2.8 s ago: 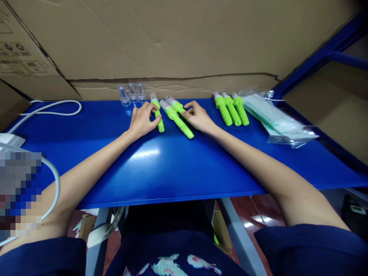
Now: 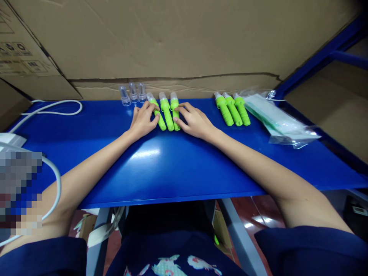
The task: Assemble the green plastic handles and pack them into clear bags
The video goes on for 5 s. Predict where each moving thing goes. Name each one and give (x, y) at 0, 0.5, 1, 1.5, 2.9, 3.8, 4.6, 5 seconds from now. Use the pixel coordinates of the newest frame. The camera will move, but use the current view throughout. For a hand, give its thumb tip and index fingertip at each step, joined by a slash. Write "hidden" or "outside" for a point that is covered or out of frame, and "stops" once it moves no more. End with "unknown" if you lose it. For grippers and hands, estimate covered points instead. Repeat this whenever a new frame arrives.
green handle with clear cap: (157, 112) (157, 112) (157, 104) stops
green plastic handle: (224, 110) (224, 110) (224, 110) (223, 104) (202, 105) (175, 115) (175, 114) (177, 118)
clear plastic cap: (125, 96) (125, 96) (125, 96) (123, 93) (137, 96) (151, 106) (159, 112) (162, 117)
left hand: (158, 115)/(159, 112) (153, 112)/(155, 108) (143, 112)/(141, 101) (137, 106)/(131, 85) (148, 102)/(139, 80) (166, 113)/(154, 97) (169, 121)/(165, 107) (171, 125)/(167, 111)
right hand: (173, 119)/(173, 111) (188, 110)/(192, 102) (195, 111)/(203, 105) (203, 108)/(214, 98) (198, 109)/(201, 101) (176, 121)/(170, 108) (177, 118)/(173, 109) (174, 122)/(171, 114)

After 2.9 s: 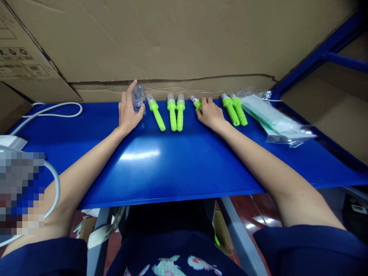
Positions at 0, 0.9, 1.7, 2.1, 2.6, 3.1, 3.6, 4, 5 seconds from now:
green plastic handle: (200, 106) (173, 116) (174, 115) (175, 119) (174, 120) (173, 117) (172, 115) (173, 117) (173, 120)
clear plastic cap: (136, 98) (150, 107) (158, 113) (161, 118) (159, 119) (156, 117) (154, 115) (156, 116) (154, 118)
left hand: (147, 103)/(138, 83) (164, 114)/(153, 99) (168, 122)/(164, 108) (170, 126)/(166, 112) (170, 126)/(164, 113) (170, 124)/(161, 113) (168, 120)/(159, 111) (169, 123)/(160, 112) (166, 117)/(158, 118)
right hand: (197, 110)/(199, 102) (175, 121)/(169, 109) (175, 119)/(172, 110) (173, 123)/(170, 115) (171, 123)/(169, 116) (171, 123)/(170, 112) (174, 118)/(176, 113) (175, 118)/(178, 118) (173, 121)/(175, 115)

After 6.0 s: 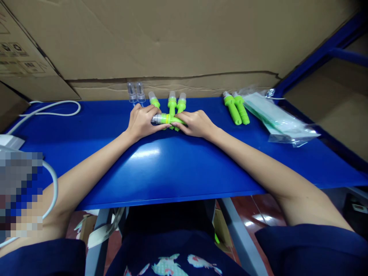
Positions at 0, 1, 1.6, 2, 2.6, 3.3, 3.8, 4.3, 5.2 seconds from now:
left hand: (170, 127)/(159, 115) (170, 124)/(158, 116) (170, 122)/(158, 119) (171, 123)/(158, 119) (170, 123)/(159, 119) (169, 118)/(158, 117) (167, 114)/(156, 117) (167, 122)/(157, 114) (168, 116)/(154, 120)
right hand: (173, 123)/(176, 119) (172, 121)/(175, 115) (171, 123)/(175, 117) (172, 123)/(175, 117) (171, 123)/(175, 118) (172, 122)/(176, 115) (172, 121)/(176, 112) stops

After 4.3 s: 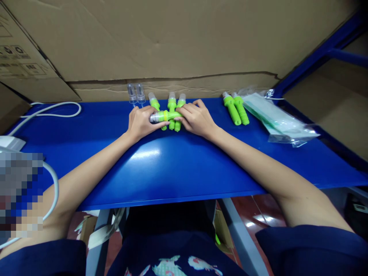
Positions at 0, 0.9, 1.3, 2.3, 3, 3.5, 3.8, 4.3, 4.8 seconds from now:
left hand: (167, 122)/(157, 115) (168, 117)/(154, 121) (168, 119)/(156, 118) (166, 112)/(151, 124) (168, 124)/(153, 122) (168, 115)/(152, 123) (168, 117)/(151, 125) (166, 117)/(152, 125) (168, 121)/(152, 123)
right hand: (174, 118)/(175, 112) (175, 118)/(175, 111) (176, 118)/(175, 115) (174, 118)/(174, 110) (176, 119)/(177, 115) (175, 115)/(173, 105) (176, 115)/(175, 109) (176, 120)/(177, 115) (178, 121)/(177, 116)

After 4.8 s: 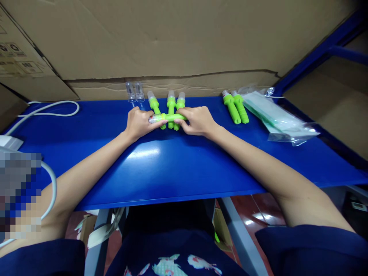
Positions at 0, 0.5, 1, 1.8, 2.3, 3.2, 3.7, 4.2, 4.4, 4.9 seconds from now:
left hand: (167, 120)/(151, 122) (167, 122)/(152, 122) (168, 123)/(152, 123) (167, 123)/(152, 123) (168, 124)/(151, 123) (168, 126)/(151, 123) stops

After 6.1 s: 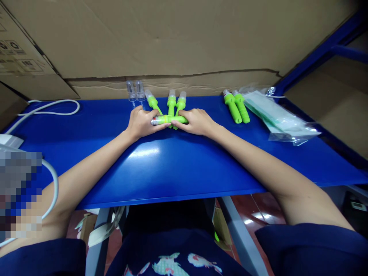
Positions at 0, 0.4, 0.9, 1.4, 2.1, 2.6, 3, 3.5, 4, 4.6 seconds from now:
clear plastic cap: (155, 121) (154, 121) (155, 121) (154, 121) (154, 121) (155, 121) (155, 121) (155, 121) (155, 121) (153, 113)
left hand: (170, 125)/(157, 118) (170, 124)/(157, 117) (169, 124)/(157, 117) (170, 124)/(157, 118) (169, 124)/(157, 117) (169, 123)/(158, 117) (169, 123)/(158, 117) (169, 124)/(157, 118) (169, 121)/(158, 118) (158, 110)/(156, 97)
right hand: (172, 122)/(179, 119) (172, 122)/(179, 118) (172, 122)/(179, 118) (172, 122)/(179, 119) (172, 122)/(179, 118) (172, 122)/(179, 118) (172, 122)/(179, 118) (171, 121)/(179, 119) (170, 121)/(179, 119) (172, 114)/(179, 108)

